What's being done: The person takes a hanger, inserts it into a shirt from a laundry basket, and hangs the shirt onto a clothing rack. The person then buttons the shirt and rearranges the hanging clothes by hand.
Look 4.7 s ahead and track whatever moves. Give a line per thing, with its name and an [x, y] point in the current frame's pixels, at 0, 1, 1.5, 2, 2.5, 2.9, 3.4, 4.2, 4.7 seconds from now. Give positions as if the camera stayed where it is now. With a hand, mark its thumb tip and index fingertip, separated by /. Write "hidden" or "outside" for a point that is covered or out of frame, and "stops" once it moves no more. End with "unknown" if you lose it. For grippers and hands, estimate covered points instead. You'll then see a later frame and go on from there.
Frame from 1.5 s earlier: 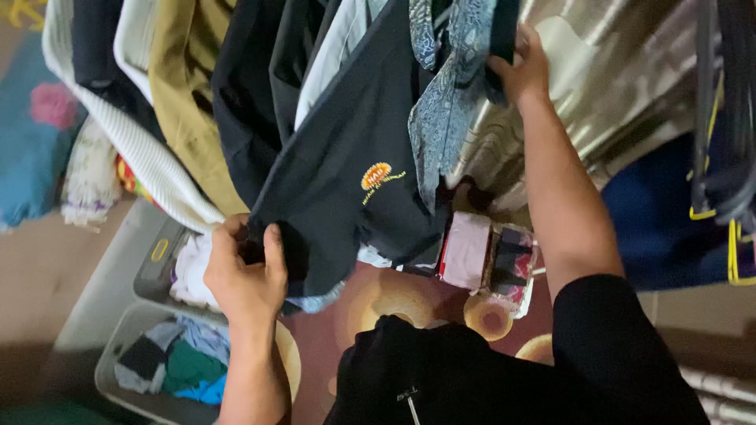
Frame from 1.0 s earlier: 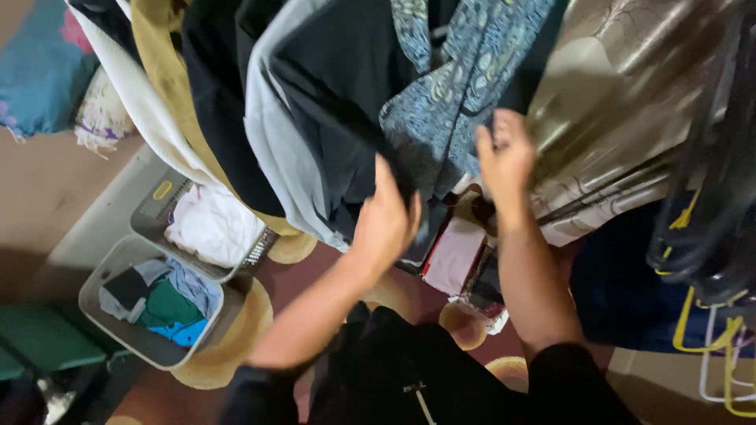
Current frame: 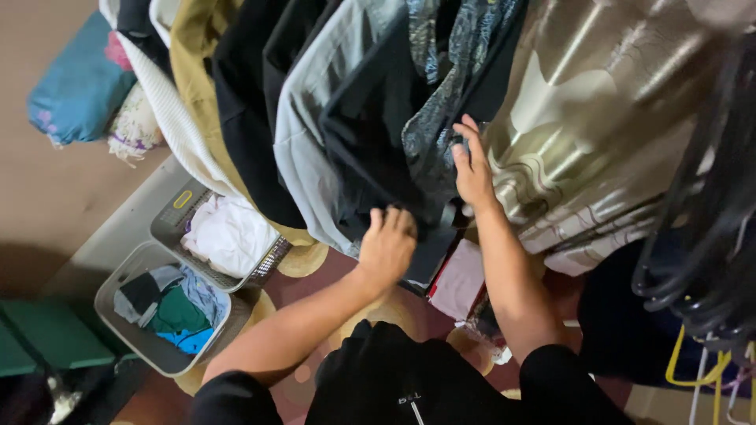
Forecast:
black shirt with blue patterned trim: [413, 112] [395, 154] stops
dark gray plastic hanger: hidden [755, 186] outside outside [515, 289] [350, 394] outside [126, 361] [100, 277]
left hand: [407, 242]/[408, 223] [681, 267]/[666, 223] [676, 263]/[644, 258] [659, 251]/[628, 254] [480, 404]/[462, 399] outside outside [142, 408]/[152, 394] [127, 315]/[131, 311]
right hand: [458, 147]/[457, 128] [528, 289]/[553, 247] outside outside outside [400, 424]/[391, 378] outside [202, 360]/[197, 330] [178, 270]/[178, 247]

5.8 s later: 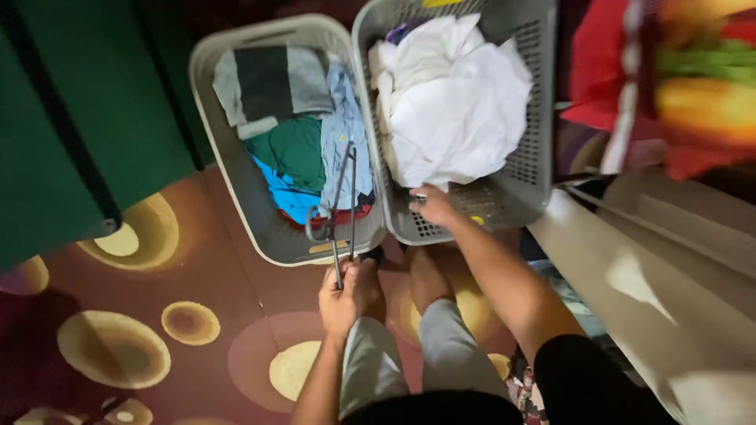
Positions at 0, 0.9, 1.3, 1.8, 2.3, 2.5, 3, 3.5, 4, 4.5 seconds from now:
dark gray plastic hanger: [340, 213] [284, 206] [345, 268] hidden hidden hidden outside outside outside outside
white collared shirt: [455, 112] [425, 196] hidden hidden outside outside outside outside outside hidden
left hand: [354, 268]/[354, 266] [339, 290]/[330, 272] [434, 406]/[377, 355] unknown
right hand: [410, 205]/[411, 191] [483, 178]/[502, 170] unknown

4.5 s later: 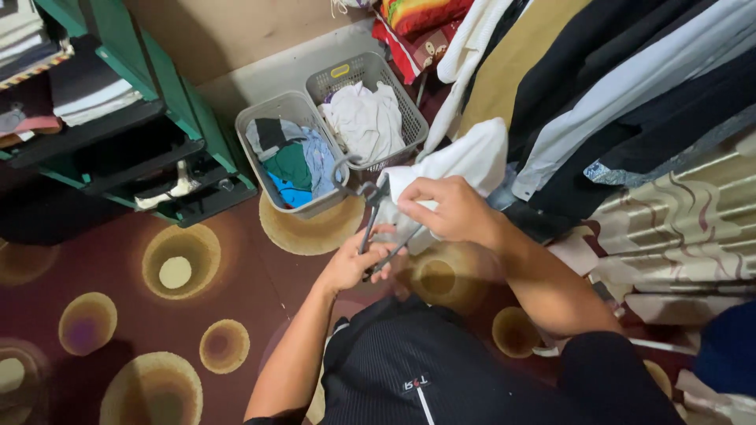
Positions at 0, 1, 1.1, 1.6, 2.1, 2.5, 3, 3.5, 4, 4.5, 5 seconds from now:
dark gray plastic hanger: [384, 198] [406, 186] [411, 188] [425, 162] [437, 153] [436, 163] [432, 138] [434, 149] [413, 137] [399, 137] [407, 149]
white collared shirt: [449, 171] [442, 210] [439, 212] [450, 197] [438, 209] [404, 215] [386, 184] [411, 183] [410, 190] [401, 194] [393, 194]
left hand: [383, 251]/[392, 231] [391, 246]/[400, 228] [392, 243]/[401, 228] [385, 231]/[386, 229] [373, 203]/[369, 199] [336, 152]/[324, 151] [403, 215]/[401, 206] [394, 168]/[389, 144] [367, 154]/[367, 131] [357, 158]/[356, 139] [356, 160]/[363, 148]
right hand: [406, 208]/[405, 202] [414, 186]/[422, 157] [416, 184]/[426, 165] [436, 154]/[441, 137] [458, 147]/[466, 135] [457, 165]/[467, 154] [446, 144]/[457, 137] [453, 147]/[458, 135] [499, 108]/[510, 96] [494, 116]/[498, 102] [434, 101]/[426, 106]

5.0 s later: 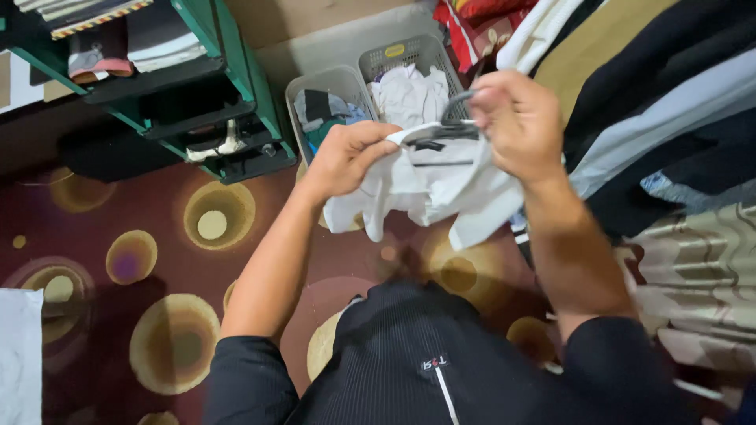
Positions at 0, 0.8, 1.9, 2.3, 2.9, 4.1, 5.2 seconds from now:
dark gray plastic hanger: [446, 139] [446, 143] [438, 141] [442, 142] [439, 144] [346, 144] [390, 153]
white collared shirt: [425, 183] [427, 190] [418, 190] [419, 196] [423, 189] [395, 178] [376, 204]
left hand: [393, 145]/[402, 134] [398, 172]/[378, 163] [351, 179]/[349, 168] [389, 183]/[373, 175] [437, 152]/[438, 132] [335, 137]/[338, 130] [383, 156]/[381, 139]
right hand: [480, 92]/[472, 97] [478, 94]/[475, 97] [469, 82]/[472, 89] [468, 88]/[471, 95] [449, 113]/[454, 105] [517, 104]/[508, 107] [426, 161]/[403, 134]

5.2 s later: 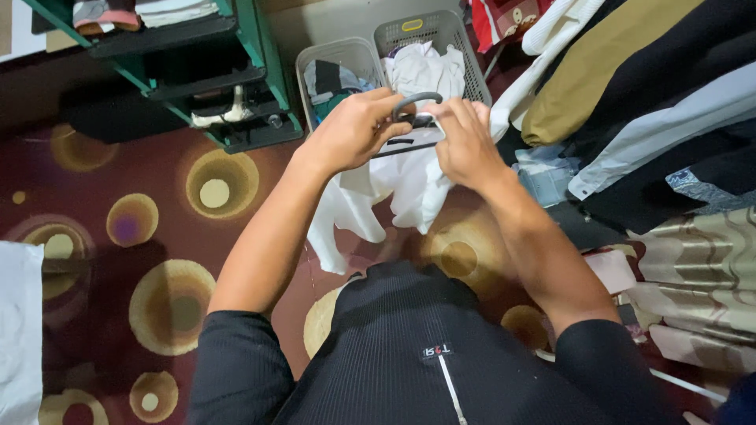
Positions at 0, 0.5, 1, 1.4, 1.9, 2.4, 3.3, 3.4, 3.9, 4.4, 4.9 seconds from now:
dark gray plastic hanger: [413, 128] [414, 136] [408, 128] [463, 113] [533, 116] [549, 121] [695, 227] [753, 240] outside outside outside
white collared shirt: [396, 183] [395, 182] [404, 178] [426, 165] [493, 165] [518, 162] [622, 281] [668, 290] outside outside outside
left hand: [409, 131]/[407, 112] [407, 145]/[417, 125] [404, 128]/[403, 103] [344, 152]/[342, 141] [402, 139]/[395, 118] [417, 139]/[413, 102] [631, 218]/[645, 198] [687, 233]/[695, 213] outside outside outside
right hand: [449, 138]/[427, 108] [450, 128]/[427, 119] [416, 128]/[413, 107] [476, 103]/[476, 90] [551, 103]/[551, 91] [564, 118]/[567, 102] [674, 289]/outside [692, 302]/outside outside outside outside

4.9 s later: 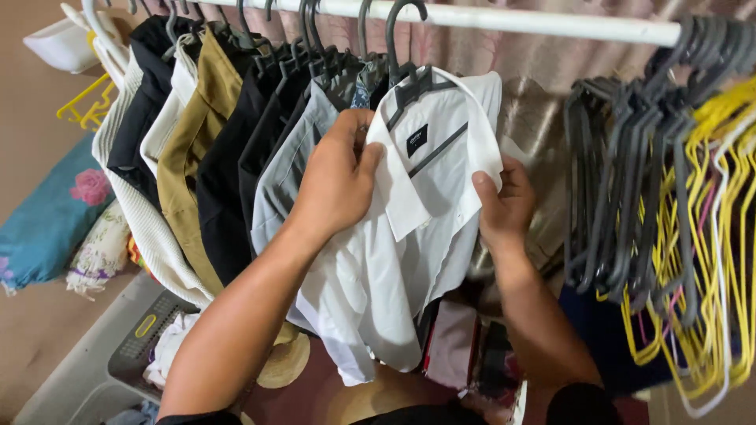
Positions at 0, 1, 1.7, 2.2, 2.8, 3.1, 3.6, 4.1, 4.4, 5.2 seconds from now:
dark gray plastic hanger: [423, 106] [443, 138] stops
white collared shirt: [402, 224] [408, 205] [407, 205] [403, 196] [402, 201] [394, 199] [398, 197] [398, 198] [395, 198] [390, 200]
left hand: [378, 145]/[377, 120] [541, 346]/[561, 349] [423, 214]/[413, 207] [429, 195]/[429, 194] [423, 199]/[428, 192] [410, 214]/[435, 184] [425, 200]/[441, 174] [430, 206]/[426, 201] [424, 207]/[420, 203] [424, 199]/[422, 202]
right hand: [479, 177]/[487, 158] [475, 176]/[480, 161] [447, 179]/[451, 174] [459, 176]/[459, 169] [429, 172]/[430, 159] [428, 187]/[425, 177] [436, 198]/[433, 181] [434, 197]/[436, 186] [442, 195]/[442, 182] [448, 204]/[460, 196]

